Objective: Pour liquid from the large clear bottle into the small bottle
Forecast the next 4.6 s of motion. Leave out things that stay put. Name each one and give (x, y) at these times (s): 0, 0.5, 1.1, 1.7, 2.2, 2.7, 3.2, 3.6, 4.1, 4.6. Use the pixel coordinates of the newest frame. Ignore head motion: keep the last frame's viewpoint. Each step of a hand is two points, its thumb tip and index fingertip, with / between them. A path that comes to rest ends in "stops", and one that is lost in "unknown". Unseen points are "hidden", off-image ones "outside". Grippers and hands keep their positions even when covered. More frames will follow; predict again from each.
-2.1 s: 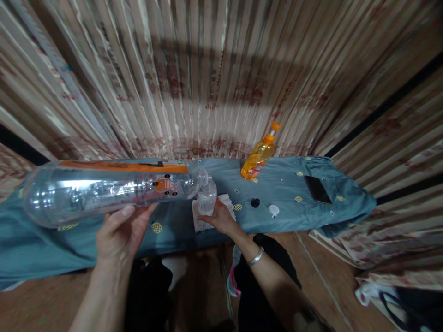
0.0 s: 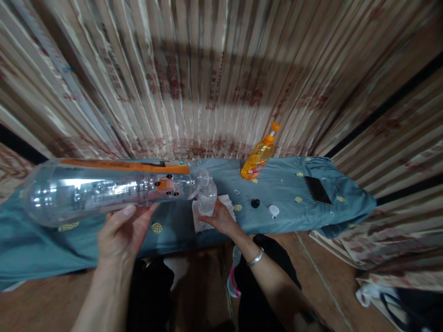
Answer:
left hand: (139, 203)/(126, 182) (139, 202)/(126, 183) (139, 202)/(124, 181) (139, 201)/(125, 181) (139, 201)/(123, 179) (140, 202)/(122, 178) (140, 202)/(125, 181) (140, 202)/(132, 191) (138, 200)/(125, 180) (140, 200)/(126, 180)

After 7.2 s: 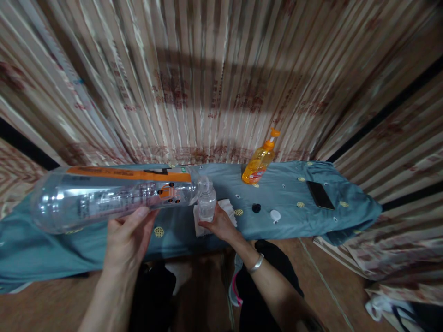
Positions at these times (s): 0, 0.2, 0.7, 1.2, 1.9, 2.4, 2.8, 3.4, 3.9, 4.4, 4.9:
large clear bottle with orange label: (115, 194) (115, 194) (113, 195) (113, 196) (113, 195) (112, 195) (111, 196) stops
left hand: (151, 204)/(135, 192) (151, 203)/(135, 188) (151, 205)/(137, 191) (151, 206)/(133, 190) (160, 206)/(147, 202) (160, 206)/(147, 192) (159, 205)/(148, 196) (158, 206)/(142, 186) (158, 207)/(141, 189) (158, 208)/(142, 189) (158, 207)/(146, 192)

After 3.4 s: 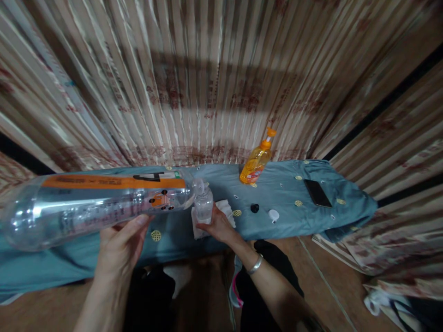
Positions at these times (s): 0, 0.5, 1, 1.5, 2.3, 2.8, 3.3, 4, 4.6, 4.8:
large clear bottle with orange label: (100, 204) (98, 205) (97, 204) (99, 203) (98, 202) (97, 201) (101, 195) (98, 194) (94, 200) (93, 201)
left hand: (152, 211)/(135, 191) (153, 213)/(134, 194) (152, 213)/(136, 194) (152, 212)/(140, 197) (150, 212)/(129, 190) (145, 215)/(126, 189) (144, 211)/(127, 189) (144, 210)/(132, 190) (146, 214)/(126, 186) (145, 215)/(122, 186)

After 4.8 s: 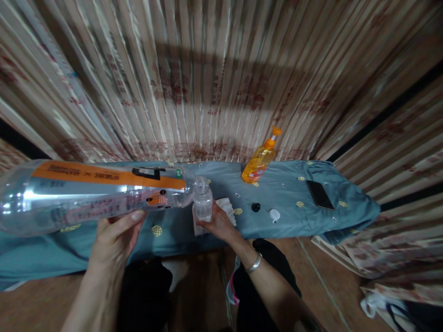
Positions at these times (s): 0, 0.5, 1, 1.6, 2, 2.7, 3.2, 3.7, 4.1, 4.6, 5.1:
large clear bottle with orange label: (96, 193) (97, 193) (98, 193) (100, 192) (100, 192) (100, 190) (107, 191) (106, 191) (99, 192) (102, 193) (98, 189)
left hand: (147, 209)/(125, 180) (148, 208)/(126, 178) (148, 207)/(133, 182) (148, 207)/(125, 176) (148, 206)/(121, 174) (148, 205)/(125, 174) (149, 205)/(131, 179) (150, 206)/(135, 182) (150, 205)/(129, 180) stops

